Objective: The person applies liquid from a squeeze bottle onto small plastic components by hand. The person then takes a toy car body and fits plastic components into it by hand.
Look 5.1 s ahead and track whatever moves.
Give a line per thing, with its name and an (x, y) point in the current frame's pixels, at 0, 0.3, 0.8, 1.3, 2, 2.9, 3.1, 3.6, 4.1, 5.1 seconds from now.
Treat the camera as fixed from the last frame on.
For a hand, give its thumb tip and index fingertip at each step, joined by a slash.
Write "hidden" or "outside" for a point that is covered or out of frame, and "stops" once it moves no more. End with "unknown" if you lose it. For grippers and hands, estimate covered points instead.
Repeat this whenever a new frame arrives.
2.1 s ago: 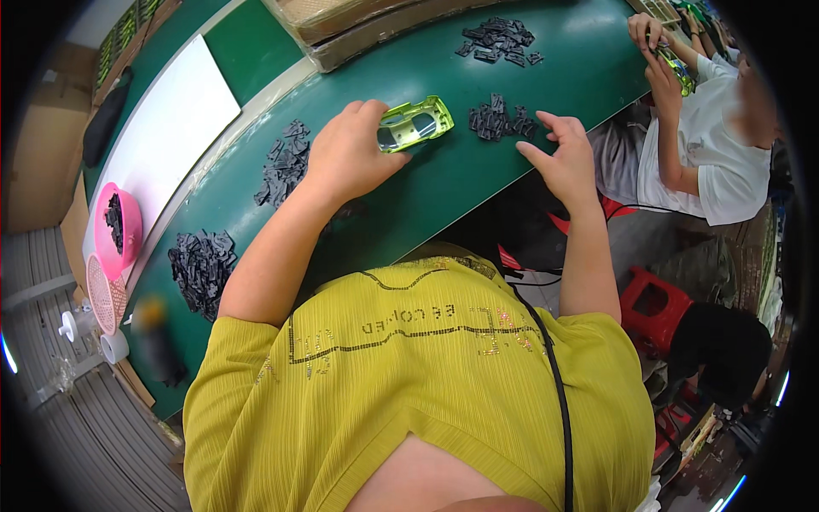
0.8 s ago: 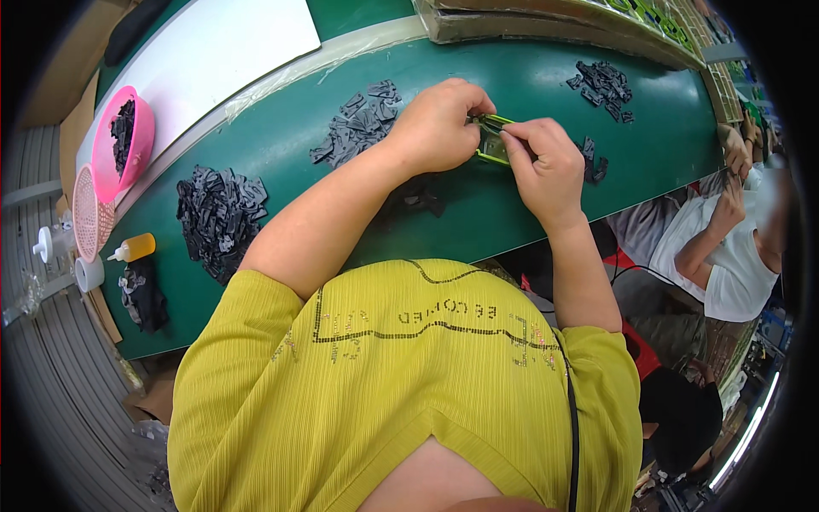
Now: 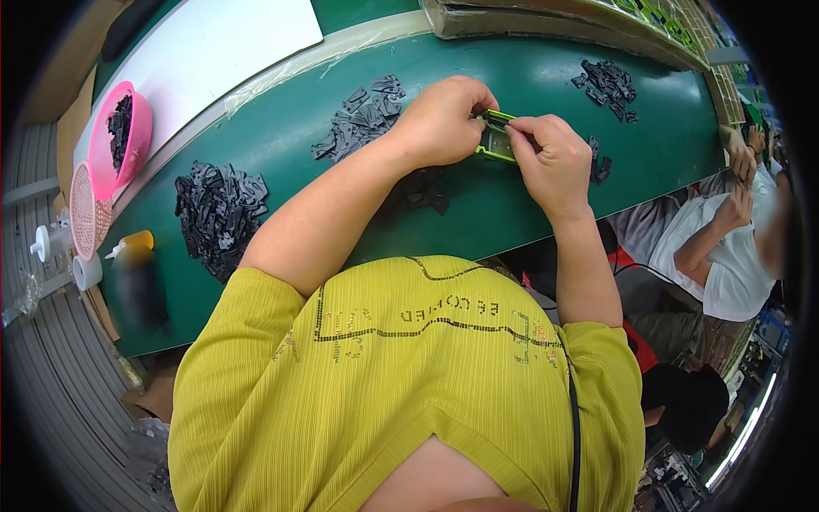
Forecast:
lime green toy car body: (496, 136) (493, 137) (492, 140) (490, 146) (491, 154) (505, 141) stops
small black plastic panel: hidden hidden hidden hidden hidden (572, 73) (567, 80) (539, 109) (494, 155) hidden
left hand: (478, 121)/(485, 110) (480, 124)/(484, 110) (485, 127)/(483, 115) (484, 127)/(482, 118) (477, 138)/(476, 130) (483, 157)/(491, 112) (480, 154)/(495, 112) (474, 151)/(499, 110) (480, 149)/(505, 114) (483, 161)/(488, 156)
right hand: (516, 131)/(516, 127) (515, 130)/(517, 127) (510, 133)/(514, 128) (511, 133)/(519, 132) (507, 146)/(512, 139) (573, 79)/(588, 84) (573, 92)/(584, 88) (554, 135)/(549, 123) (517, 160)/(512, 153) (515, 171)/(513, 159)

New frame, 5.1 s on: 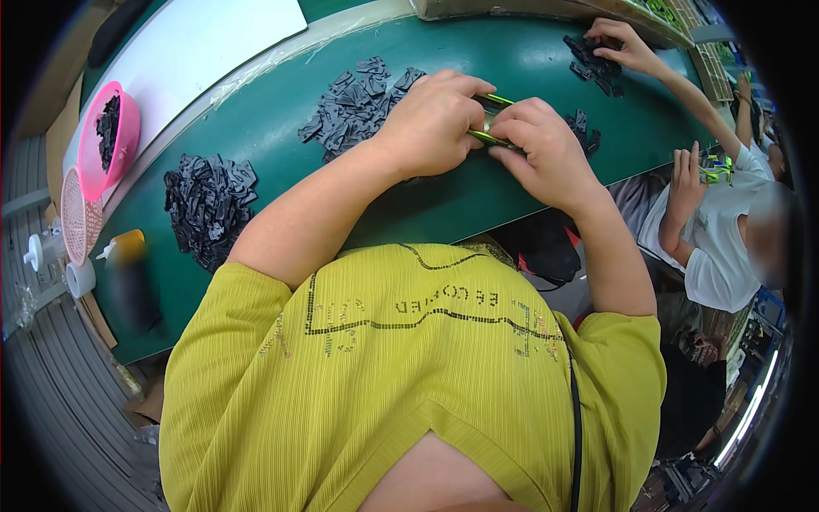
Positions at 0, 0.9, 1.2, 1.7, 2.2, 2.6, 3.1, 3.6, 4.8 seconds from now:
lime green toy car body: (490, 119) (511, 163) (498, 153) (502, 158) (516, 126) (510, 80) (478, 74) (495, 88) (492, 91)
left hand: (471, 137)/(476, 132) (497, 99)/(510, 108) (483, 85)/(493, 98) (488, 95)/(492, 108) (485, 83)/(496, 87) (463, 54)/(472, 55) (438, 33)/(439, 54) (462, 45)/(453, 60) (465, 51)/(450, 58)
right hand: (504, 145)/(501, 133) (530, 120)/(529, 109) (531, 121)/(526, 107) (526, 126)/(524, 117) (568, 89)/(564, 81) (495, 128)/(510, 115) (476, 131)/(482, 111) (488, 117)/(474, 134) (486, 122)/(475, 112)

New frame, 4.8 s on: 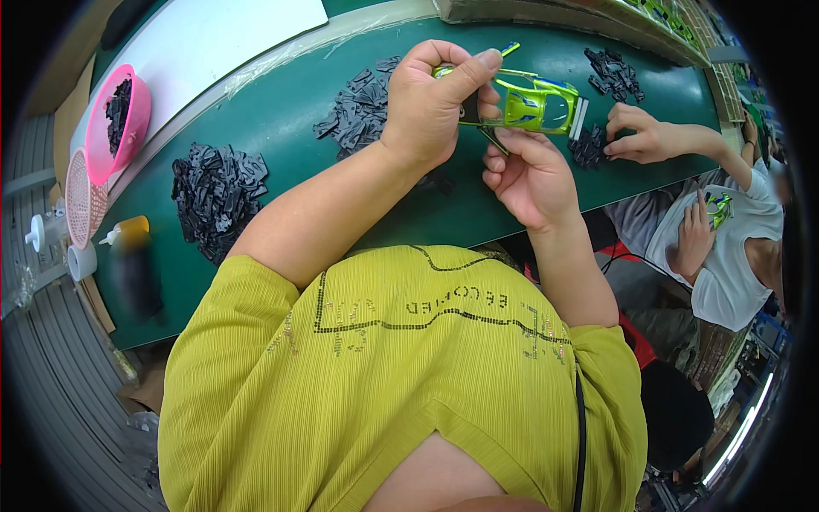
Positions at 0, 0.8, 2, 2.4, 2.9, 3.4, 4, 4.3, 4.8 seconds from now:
lime green toy car body: (512, 100) (510, 104) (496, 95) (499, 94) (514, 105) (521, 109) (512, 99) (513, 98) (513, 106)
left hand: (489, 58)/(472, 64) (494, 63)/(470, 61) (465, 50)/(460, 64) (471, 48)/(459, 58) (485, 55)/(466, 63) (501, 63)/(481, 72) (488, 58)/(463, 88) (486, 53)/(463, 91) (491, 66)/(462, 92)
right hand: (504, 131)/(494, 119) (501, 127)/(483, 148) (491, 139)/(498, 133) (490, 143)/(495, 127) (510, 134)/(494, 155) (507, 129)/(503, 159) (503, 127)/(507, 159) (511, 129)/(517, 163) (508, 135)/(513, 163)

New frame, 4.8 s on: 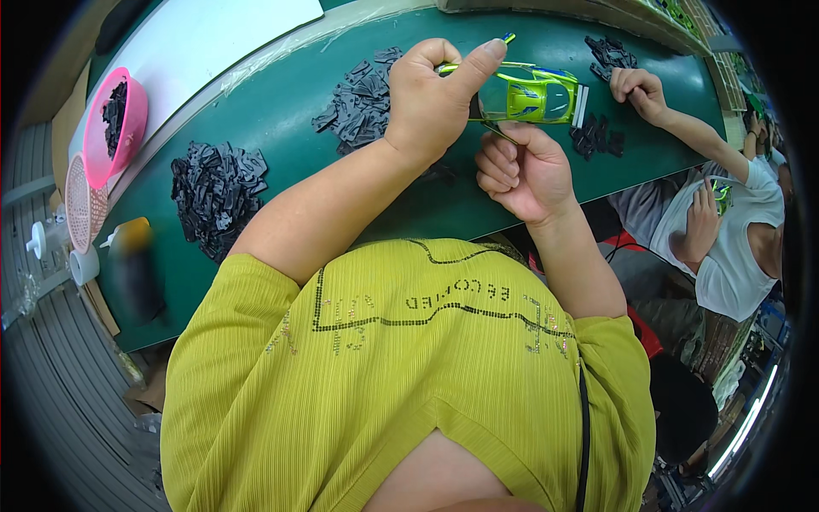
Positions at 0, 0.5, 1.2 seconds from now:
left hand: (491, 53)/(462, 80) (495, 52)/(463, 82) (479, 35)/(473, 67)
right hand: (510, 123)/(516, 151) (505, 119)/(495, 136) (507, 138)/(523, 128)

